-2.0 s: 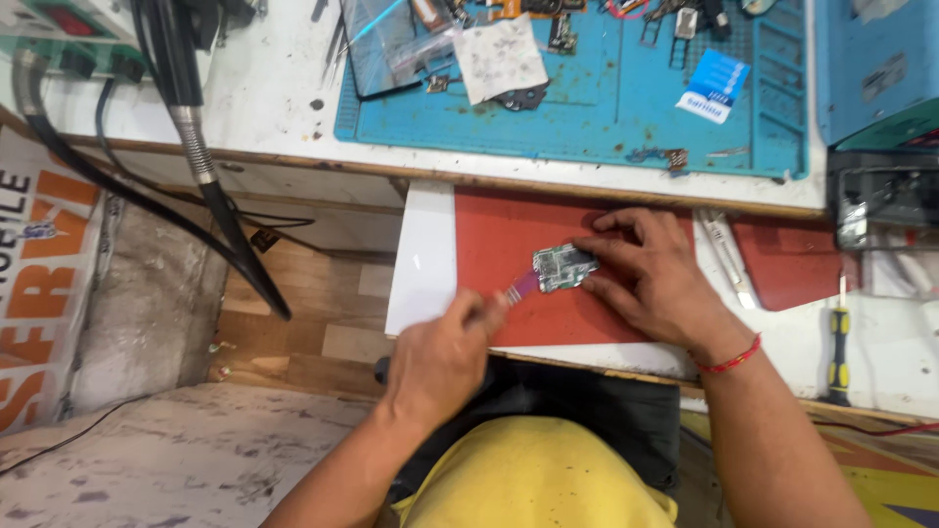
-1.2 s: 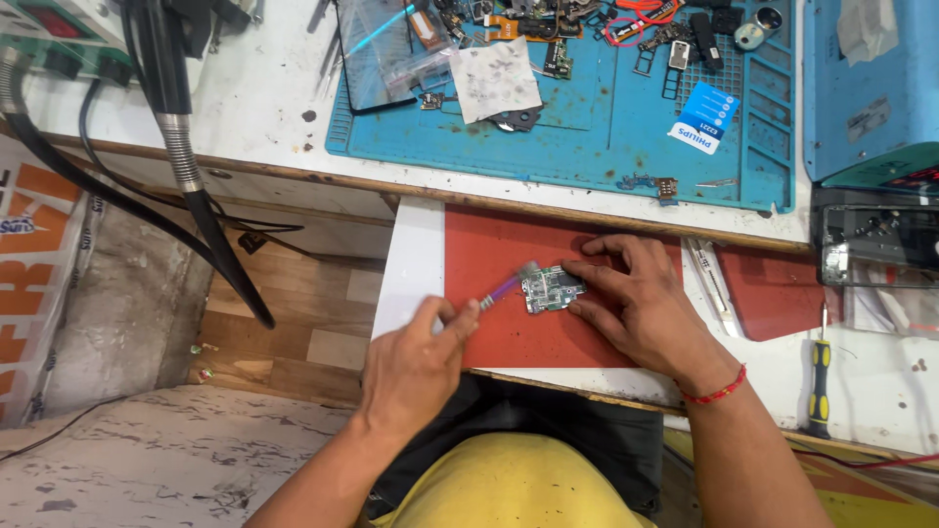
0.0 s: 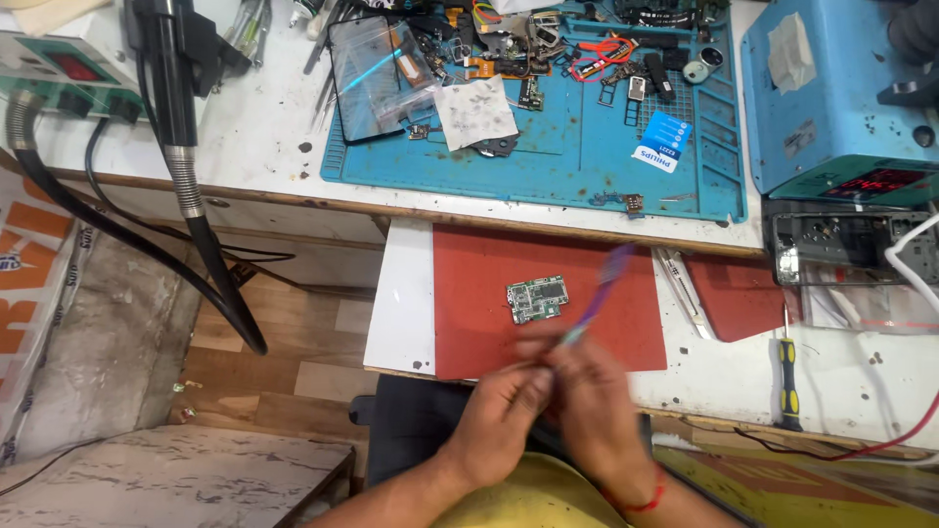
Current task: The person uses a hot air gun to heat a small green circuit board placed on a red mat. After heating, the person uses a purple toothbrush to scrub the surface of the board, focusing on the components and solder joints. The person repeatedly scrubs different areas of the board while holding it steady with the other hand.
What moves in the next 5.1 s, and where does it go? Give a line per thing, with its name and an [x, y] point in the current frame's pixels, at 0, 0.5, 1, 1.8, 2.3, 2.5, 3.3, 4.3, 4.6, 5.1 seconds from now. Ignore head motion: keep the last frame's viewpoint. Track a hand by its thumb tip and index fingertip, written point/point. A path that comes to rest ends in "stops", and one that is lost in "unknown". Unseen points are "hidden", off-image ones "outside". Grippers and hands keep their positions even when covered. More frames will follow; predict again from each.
purple toothbrush: [578, 329] [576, 308] [588, 289] [566, 325] [561, 312] [554, 313] [561, 307] [560, 301] [578, 286] [569, 303]
small green circuit board: [537, 299] [553, 298] [554, 300] [559, 293] [557, 294] [555, 295] [548, 291] stops
left hand: [540, 376]/[558, 384] [540, 325]/[521, 281] [547, 330]/[518, 291] [548, 330]/[516, 282] [549, 330]/[526, 290] [543, 328]/[521, 291] stops
right hand: [557, 353]/[532, 339] [611, 364]/[585, 302] [624, 353]/[594, 294] [617, 373]/[575, 308] [619, 350]/[580, 297] [618, 350]/[572, 301] [598, 363]/[569, 309] [616, 346]/[579, 293] stops

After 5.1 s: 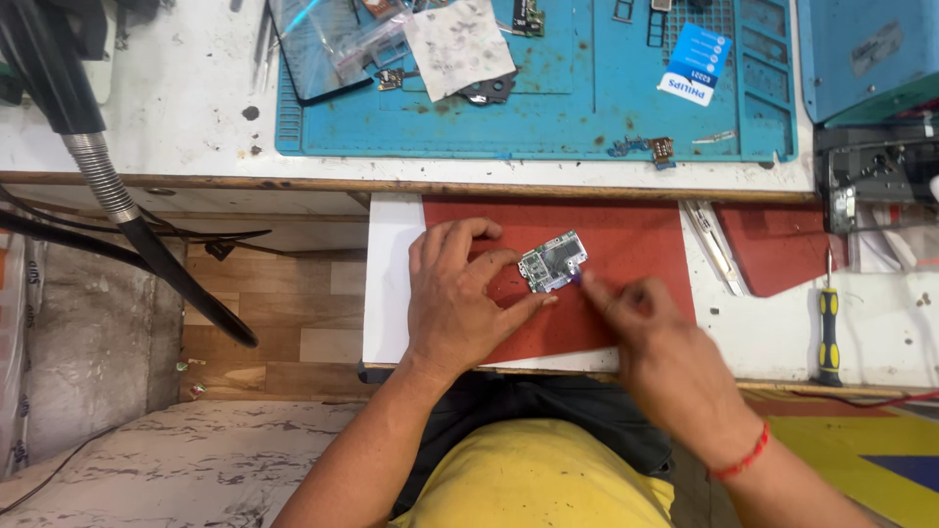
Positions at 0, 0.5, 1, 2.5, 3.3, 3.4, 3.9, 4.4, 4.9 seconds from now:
purple toothbrush: [577, 274] [590, 258] [575, 255] [531, 266] [577, 258] [554, 281] [577, 262] [547, 286] [569, 249]
left hand: [548, 304]/[516, 266] [547, 306]/[515, 267] [547, 305]/[515, 266] [537, 311]/[513, 234] [545, 311]/[515, 264] [543, 311]/[510, 265] [545, 308]/[511, 265] [543, 313]/[507, 258] [543, 307]/[505, 257]
right hand: [633, 325]/[594, 263] [633, 328]/[595, 267] [621, 327]/[579, 266] [597, 325]/[551, 269] [618, 336]/[581, 275] [612, 337]/[573, 269] [619, 317]/[590, 258] [600, 330]/[554, 272] [613, 314]/[577, 258]

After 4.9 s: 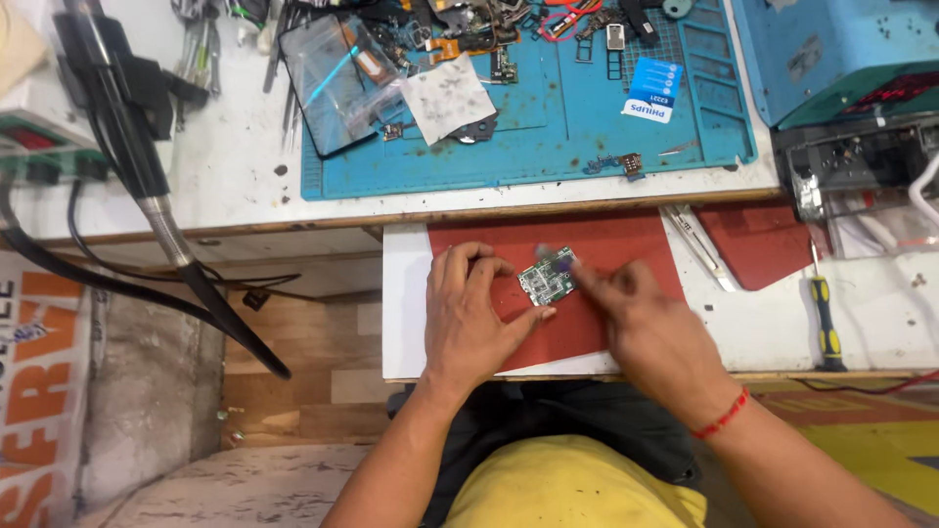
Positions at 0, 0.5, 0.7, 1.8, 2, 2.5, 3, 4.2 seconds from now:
purple toothbrush: [566, 264] [562, 274] [564, 309] [549, 297] [552, 299] [558, 291] [576, 261] [579, 280]
right hand: [613, 321]/[575, 272] [613, 329]/[571, 280] [635, 352]/[581, 301] [618, 340]/[564, 289] [618, 341]/[564, 287] [617, 329]/[572, 281] [617, 311]/[579, 264] [621, 325]/[583, 276]

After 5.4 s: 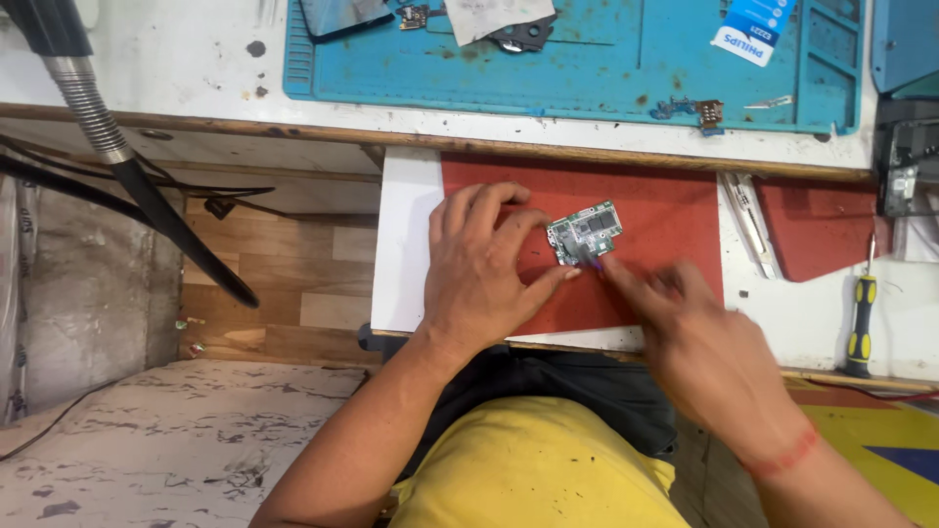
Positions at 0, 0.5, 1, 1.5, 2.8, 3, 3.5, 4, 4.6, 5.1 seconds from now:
purple toothbrush: [596, 264] [627, 212] [625, 208] [609, 233] [603, 208] [612, 216] [626, 225] [612, 222] [623, 207] [605, 226]
right hand: [640, 309]/[604, 249] [666, 281]/[628, 221] [654, 283]/[623, 224] [655, 282]/[623, 221] [661, 286]/[620, 223] [664, 273]/[621, 204] [667, 290]/[631, 225] [657, 292]/[619, 227] [665, 284]/[628, 218] [659, 292]/[617, 225]

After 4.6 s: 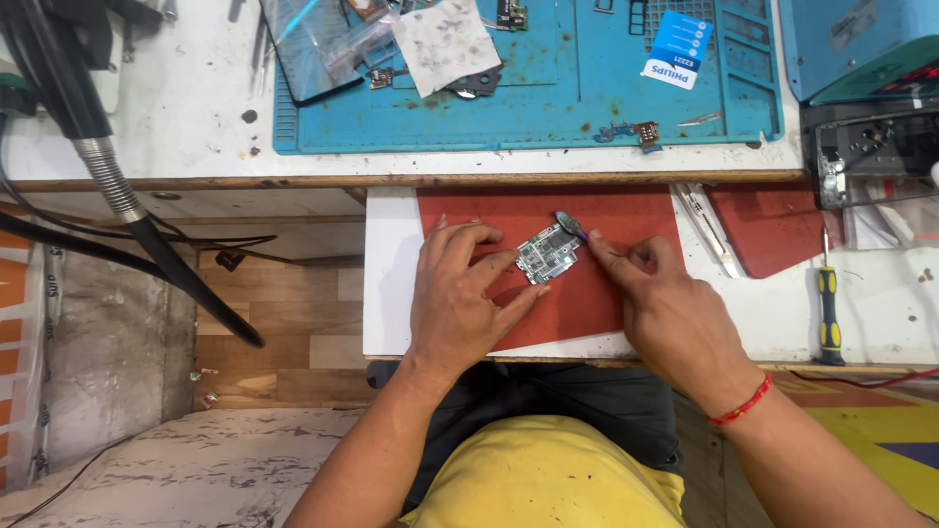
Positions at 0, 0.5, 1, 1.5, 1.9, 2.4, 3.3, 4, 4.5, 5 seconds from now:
purple toothbrush: [584, 235] [570, 254] [557, 285] [543, 278] [582, 246] [569, 291] [578, 241] [536, 284] [493, 264] [489, 284]
small green circuit board: [549, 254] [548, 251] [549, 253] [546, 254] [545, 260] [544, 254] [540, 253] [529, 234] [544, 242] [541, 252]
left hand: [542, 293]/[517, 259] [540, 291]/[514, 258] [540, 293]/[514, 256] [537, 293]/[511, 245] [536, 295]/[508, 253] [535, 294]/[504, 241] [526, 287]/[504, 249] [523, 299]/[549, 321] [474, 302]/[485, 271] [479, 317]/[483, 299]
right hand: [631, 302]/[589, 244] [628, 310]/[581, 252] [625, 326]/[576, 271] [610, 337]/[558, 279] [630, 301]/[584, 246] [629, 343]/[573, 284] [622, 291]/[590, 248] [562, 278]/[551, 243] [567, 263]/[566, 214] [558, 275]/[551, 232]

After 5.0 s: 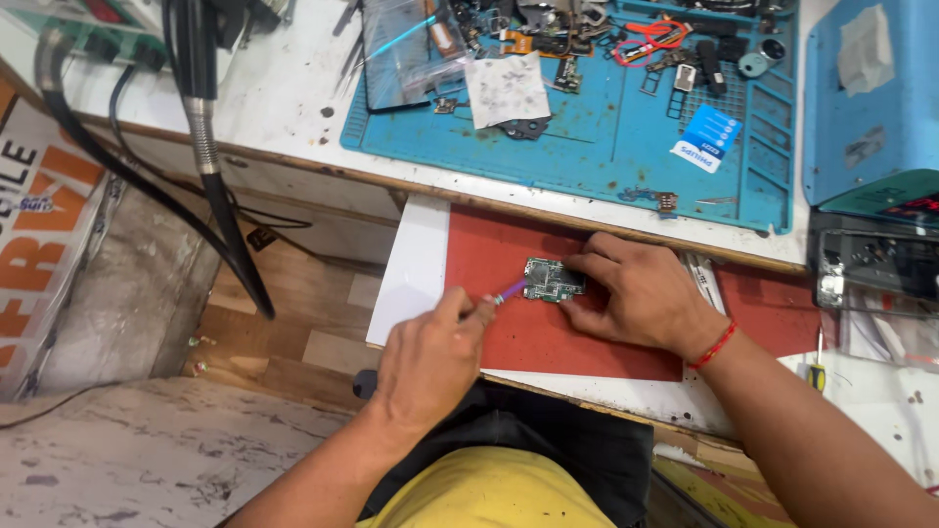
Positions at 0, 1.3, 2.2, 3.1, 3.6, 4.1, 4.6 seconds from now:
purple toothbrush: [500, 298] [529, 339] [491, 302] [495, 304] [504, 308] [513, 311] [524, 313]
left hand: [484, 325]/[492, 310] [512, 356]/[515, 340] [480, 335]/[482, 320] [483, 335]/[483, 323] [487, 339]/[490, 316] [492, 341]/[491, 319] [508, 337]/[506, 321]

